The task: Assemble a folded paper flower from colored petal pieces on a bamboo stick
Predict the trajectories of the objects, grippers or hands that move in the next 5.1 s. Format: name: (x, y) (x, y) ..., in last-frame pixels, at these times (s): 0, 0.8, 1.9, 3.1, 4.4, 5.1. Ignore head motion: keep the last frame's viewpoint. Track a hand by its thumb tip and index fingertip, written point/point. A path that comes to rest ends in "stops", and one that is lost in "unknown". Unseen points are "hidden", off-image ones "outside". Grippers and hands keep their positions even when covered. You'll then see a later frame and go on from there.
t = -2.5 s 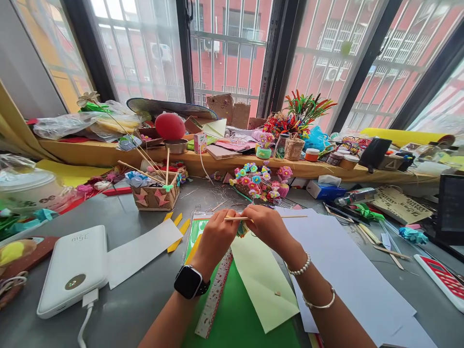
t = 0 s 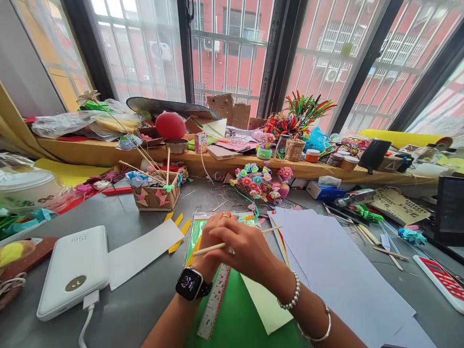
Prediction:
teal and yellow folded paper flower: hidden (251, 236) (254, 238) (258, 235) (259, 238) (253, 246)
bamboo stick: (238, 241) (284, 241) (278, 243) (285, 239) (283, 237) (273, 248)
right hand: (204, 256)/(212, 240) (260, 231)/(258, 224) (263, 232)/(258, 233) (274, 235)/(266, 225) (275, 234)/(266, 229) (272, 239)/(262, 235)

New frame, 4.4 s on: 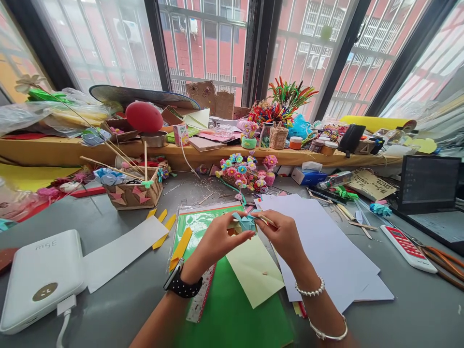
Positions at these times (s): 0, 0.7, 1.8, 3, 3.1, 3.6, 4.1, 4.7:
teal and yellow folded paper flower: (243, 225) (236, 233) (237, 235) (247, 217) (249, 214) (252, 217) stops
bamboo stick: (265, 222) (256, 233) (268, 241) (278, 223) (278, 224) (278, 222) stops
left hand: (255, 232)/(250, 218) (233, 207)/(243, 221) (243, 218)/(240, 224) (241, 217)/(245, 218) (245, 220)/(249, 218) (248, 221)/(255, 219) (245, 218)/(250, 219) (244, 218)/(249, 219)
right hand: (257, 220)/(249, 216) (254, 224)/(245, 222) (251, 230)/(243, 229) (258, 218)/(259, 226) (258, 219)/(258, 227) (261, 219)/(260, 226) (264, 216)/(260, 223) (264, 215)/(261, 223)

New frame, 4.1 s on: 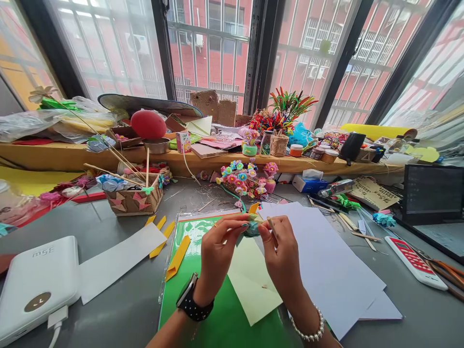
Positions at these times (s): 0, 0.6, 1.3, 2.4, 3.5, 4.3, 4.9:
teal and yellow folded paper flower: (252, 223) (252, 223) (252, 223) (244, 236) stops
bamboo stick: (273, 232) (274, 232) (274, 232) (263, 232) (270, 235) stops
left hand: (244, 228)/(249, 228) (243, 228)/(248, 229) (243, 228)/(247, 228) (241, 219)/(241, 219) (243, 252)/(246, 220) stops
right hand: (263, 226)/(260, 233) (263, 225)/(260, 233) (263, 224)/(261, 235) (241, 261)/(249, 217) (250, 245)/(249, 224) (251, 241)/(249, 224) (252, 243)/(249, 229)

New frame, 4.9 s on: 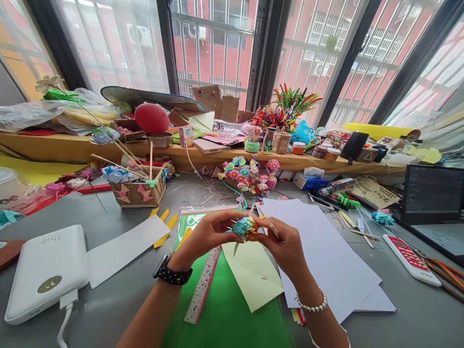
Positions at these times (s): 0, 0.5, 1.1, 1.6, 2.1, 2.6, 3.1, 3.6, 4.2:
teal and yellow folded paper flower: (245, 228) (246, 222) (239, 209) (243, 207) (238, 211) (235, 209) (236, 206) (245, 210) (250, 212)
left hand: (243, 242)/(249, 216) (245, 235)/(251, 208) (245, 219)/(238, 203) (247, 219)/(247, 207) (233, 207)/(234, 209) (230, 206)/(231, 203) (231, 208)/(227, 198) (239, 215)/(233, 206) (247, 221)/(244, 207)
right hand: (253, 236)/(251, 221) (256, 232)/(254, 214) (269, 219)/(260, 215) (257, 223)/(256, 230) (253, 225)/(251, 232) (251, 226)/(248, 228) (264, 218)/(259, 220) (261, 220)/(259, 221) (260, 224)/(258, 222)

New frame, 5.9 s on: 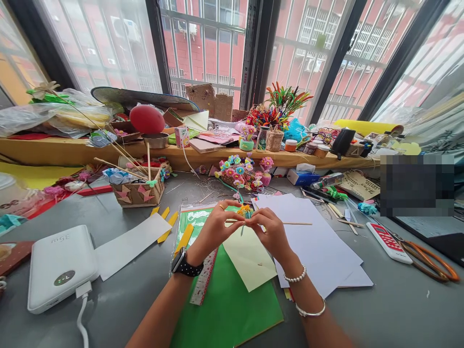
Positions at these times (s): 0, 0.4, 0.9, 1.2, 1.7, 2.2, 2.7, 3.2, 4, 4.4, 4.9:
bamboo stick: (270, 222) (270, 224) (267, 224) (273, 225) (268, 228) (262, 225) (269, 226) (267, 224) (265, 223) (264, 223) (257, 229)
left hand: (243, 221)/(247, 223) (242, 221)/(244, 224) (241, 218)/(244, 221) (241, 220)/(244, 221) (238, 218)/(241, 221) (240, 218)/(245, 222) (243, 218)/(245, 221) (241, 218)/(235, 195) (236, 209)/(241, 205) (235, 211)/(238, 202) (231, 204)/(236, 195)

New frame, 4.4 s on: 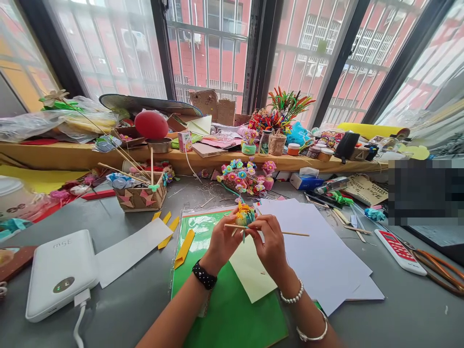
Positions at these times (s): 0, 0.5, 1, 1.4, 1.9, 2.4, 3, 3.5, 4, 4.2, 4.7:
bamboo stick: (267, 230) (259, 236) (260, 239) (261, 239) (262, 239) (263, 237) (264, 236) (273, 230) (271, 231) (271, 233) (267, 225)
left hand: (237, 217)/(240, 208) (233, 209)/(237, 201) (237, 216)/(242, 204) (239, 216)/(245, 205) (239, 215)/(244, 204) (239, 215)/(244, 205) (234, 211)/(242, 204) (231, 211)/(237, 203) (240, 216)/(249, 209) (235, 214)/(243, 204) (227, 206)/(241, 203)
right hand: (251, 228)/(248, 230) (245, 231)/(242, 234) (243, 235)/(238, 236) (244, 235)/(241, 235) (244, 235)/(241, 235) (244, 234)/(241, 234) (248, 232)/(247, 224) (257, 223)/(254, 212) (246, 231)/(251, 213) (246, 231)/(253, 212) (257, 222)/(255, 227)

